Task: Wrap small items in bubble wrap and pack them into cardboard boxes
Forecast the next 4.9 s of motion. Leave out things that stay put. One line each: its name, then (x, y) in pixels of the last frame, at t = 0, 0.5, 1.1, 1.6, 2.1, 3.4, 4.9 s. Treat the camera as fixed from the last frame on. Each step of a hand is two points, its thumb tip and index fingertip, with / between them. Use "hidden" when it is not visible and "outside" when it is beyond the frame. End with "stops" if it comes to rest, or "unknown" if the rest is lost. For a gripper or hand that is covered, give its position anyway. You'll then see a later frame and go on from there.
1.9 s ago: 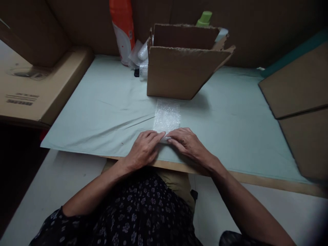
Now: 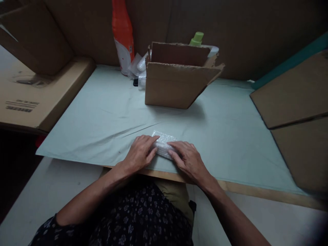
bubble wrap strip: (163, 144) (163, 145) (172, 154) (186, 142) (244, 42) (193, 81) (121, 130)
cardboard box with red snack packets: (176, 78) (176, 78) (176, 78) (176, 78) (182, 79) (179, 88) (133, 110)
left hand: (155, 148)/(159, 138) (155, 143)/(152, 130) (171, 158)/(172, 156) (166, 88)/(169, 61) (160, 85)/(166, 85) (150, 105)/(143, 97) (100, 105)/(104, 105)
right hand: (169, 150)/(165, 144) (169, 148)/(170, 144) (179, 156)/(179, 141) (196, 138)/(190, 134) (254, 40)/(264, 33) (185, 102)/(189, 105) (155, 142)/(152, 127)

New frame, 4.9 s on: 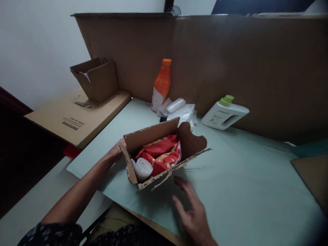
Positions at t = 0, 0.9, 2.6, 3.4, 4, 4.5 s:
bubble wrap strip: (142, 168) (151, 156) hidden hidden hidden hidden
cardboard box with red snack packets: (160, 156) (176, 152) (115, 84) (114, 88) stops
cardboard box with white carton: outside outside outside outside outside (297, 178)
left hand: (130, 141)/(133, 138) (151, 172)/(147, 155) (119, 106)/(107, 96) (160, 163)/(162, 154) (165, 176)/(167, 166) (165, 174)/(166, 160)
right hand: (175, 196)/(175, 179) (184, 172)/(190, 166) unknown

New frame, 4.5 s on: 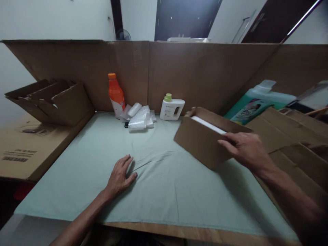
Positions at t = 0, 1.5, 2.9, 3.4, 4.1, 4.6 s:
cardboard box with white carton: (209, 138) (167, 136) (159, 135) (159, 135) (159, 135) (159, 127)
long bubble wrap strip: (134, 109) (137, 109) (144, 175) (145, 174) (155, 174) (159, 175)
left hand: (134, 172)/(133, 158) (134, 114)/(133, 109) (132, 176)/(138, 172) (124, 173)/(129, 170) (118, 169)/(114, 156) (140, 142)/(140, 132)
right hand: (215, 138)/(219, 140) (175, 156)/(176, 154) (162, 181)/(158, 171) (160, 178)/(159, 171) (186, 177)/(190, 165) (167, 144)/(170, 138)

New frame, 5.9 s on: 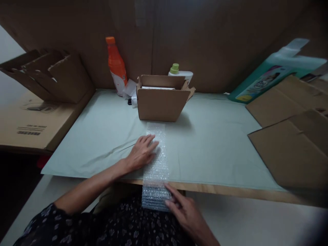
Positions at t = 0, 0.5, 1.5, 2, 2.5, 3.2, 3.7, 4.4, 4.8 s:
long bubble wrap strip: (156, 167) (158, 162) (154, 152) (156, 153) (156, 152) (156, 153) (156, 157) (158, 160) (151, 168)
left hand: (154, 152)/(159, 142) (155, 178)/(158, 162) (143, 164)/(146, 151) (152, 179)/(152, 171) (148, 168)/(150, 164) (146, 162)/(147, 154) (147, 161)/(147, 151) (143, 166)/(138, 154) (153, 171)/(156, 166)
right hand: (168, 197)/(163, 180) (156, 132)/(153, 126) (163, 168)/(165, 152) (164, 172)/(165, 158) (162, 169)/(159, 162) (160, 170)/(159, 160) (158, 170)/(157, 158) (161, 160)/(160, 157) (160, 169)/(159, 168)

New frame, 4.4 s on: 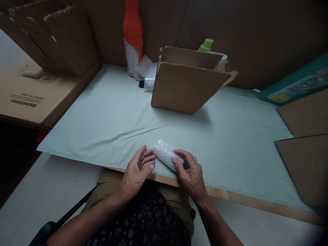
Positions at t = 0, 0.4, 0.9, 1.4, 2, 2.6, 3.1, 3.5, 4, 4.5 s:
cardboard box with white carton: (186, 82) (186, 82) (186, 82) (196, 80) (197, 78) (187, 86) (173, 92) (154, 108) (45, 73) (7, 74)
long bubble wrap strip: (167, 155) (160, 163) (181, 161) (234, 58) (215, 76) (218, 72) (207, 76) (177, 96) (63, 39) (4, 30)
left hand: (153, 161)/(147, 145) (167, 169)/(168, 163) (174, 167)/(179, 151) (171, 76)/(179, 71) (173, 74)/(180, 71) (169, 91)/(162, 76) (147, 103)/(137, 92) (126, 125)/(116, 114) (32, 95)/(5, 87) outside
right hand: (174, 157)/(172, 152) (173, 167)/(171, 165) (189, 156)/(186, 153) (258, 44)/(259, 49) (213, 74)/(218, 75) (205, 94)/(207, 91) (189, 108)/(191, 106) (168, 121)/(173, 121) (82, 80)/(78, 64) (45, 68)/(38, 53)

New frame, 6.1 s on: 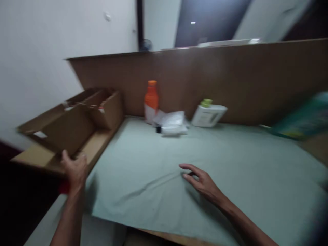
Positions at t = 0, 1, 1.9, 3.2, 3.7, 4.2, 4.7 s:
cardboard box with red pouch: hidden outside (220, 138) (232, 142) (232, 142) (217, 138) (203, 136)
wide bubble wrap sheet: (174, 119) (174, 119) (174, 119) (196, 197) (196, 175) (195, 179) (189, 176)
left hand: (86, 154)/(65, 148) (176, 198)/(177, 188) (159, 132)/(158, 127) (213, 205)/(203, 201) (216, 188)/(215, 185) (190, 147)/(185, 135) (160, 165)/(158, 157)
right hand: (183, 173)/(177, 167) outside (234, 147)/(226, 146) (221, 194)/(213, 193) (252, 176)/(249, 170) (217, 155)/(218, 151) (211, 174)/(210, 172)

